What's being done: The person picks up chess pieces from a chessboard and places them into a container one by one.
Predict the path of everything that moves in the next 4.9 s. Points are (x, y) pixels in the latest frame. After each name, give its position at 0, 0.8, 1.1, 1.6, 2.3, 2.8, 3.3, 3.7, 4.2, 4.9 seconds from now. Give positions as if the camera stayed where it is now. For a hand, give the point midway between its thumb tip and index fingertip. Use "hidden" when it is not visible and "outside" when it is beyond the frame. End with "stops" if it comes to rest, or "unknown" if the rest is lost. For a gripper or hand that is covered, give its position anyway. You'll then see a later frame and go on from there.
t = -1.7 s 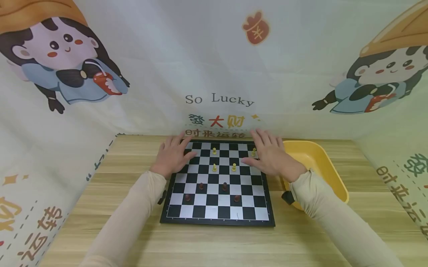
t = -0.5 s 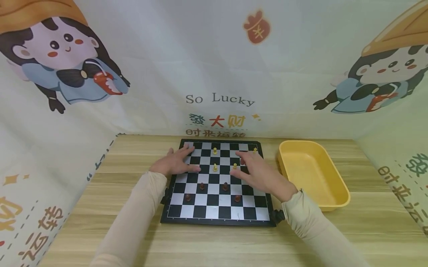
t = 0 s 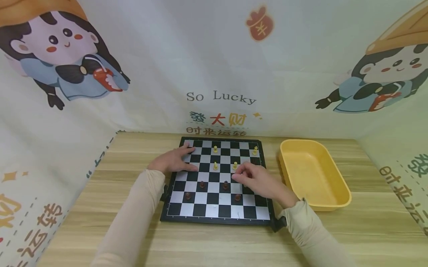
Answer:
dark brown chess pawn: (237, 197) (237, 197) (237, 197) (238, 196) (237, 195) (236, 190) (246, 178) (256, 173) (272, 163) (300, 156)
right hand: (228, 173) (230, 193) (230, 194) (230, 194) (228, 192) (228, 188) (238, 179) (248, 173) (262, 166) (288, 157)

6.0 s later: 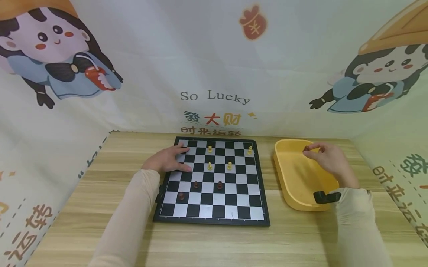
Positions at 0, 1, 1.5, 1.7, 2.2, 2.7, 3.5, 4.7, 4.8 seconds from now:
dark brown chess pawn: (306, 149) (296, 149) (294, 152) (293, 153) (293, 154) (289, 157) stops
right hand: (292, 150) (283, 149) (282, 152) (282, 153) (281, 153) (282, 153) (277, 145) (244, 145) (242, 146)

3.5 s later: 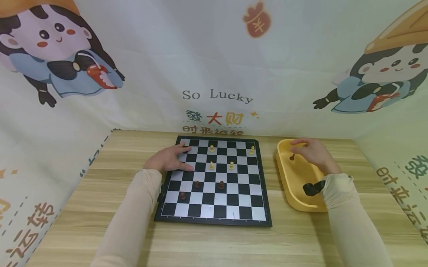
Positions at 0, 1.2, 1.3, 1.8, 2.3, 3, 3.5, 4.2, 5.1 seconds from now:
right hand: (280, 145) (246, 145) (244, 145) (234, 151) (223, 160) (216, 174) (214, 179) (214, 184) (215, 184)

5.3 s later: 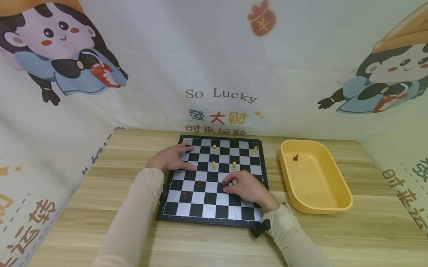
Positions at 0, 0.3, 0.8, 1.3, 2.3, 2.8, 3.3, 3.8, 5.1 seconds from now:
dark brown chess pawn: (225, 184) (225, 183) (226, 181) (231, 175) (244, 160) (258, 150) (273, 142) (288, 137) (303, 145)
right hand: (217, 184) (217, 183) (218, 181) (223, 174) (236, 161) (249, 152) (263, 145) (276, 141) (290, 147)

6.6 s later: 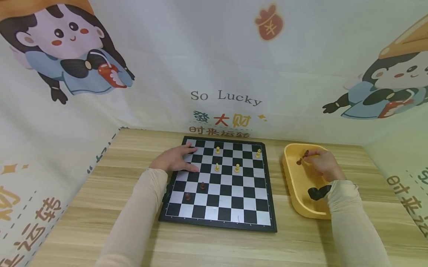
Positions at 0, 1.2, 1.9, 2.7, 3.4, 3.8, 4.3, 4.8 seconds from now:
right hand: (293, 155) (295, 152) (277, 139) (244, 152) (222, 158) (213, 165) (202, 174) (196, 180)

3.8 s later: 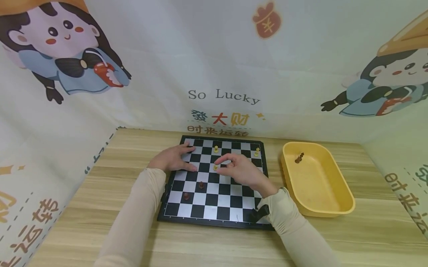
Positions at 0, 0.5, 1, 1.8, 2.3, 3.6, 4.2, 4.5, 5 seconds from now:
dark brown chess pawn: (201, 185) (201, 185) (201, 185) (201, 185) (202, 184) (202, 185) (207, 179) (213, 175) (221, 169)
right hand: (211, 165) (201, 173) (195, 179) (196, 182) (197, 183) (196, 183) (200, 178) (206, 175) (215, 169)

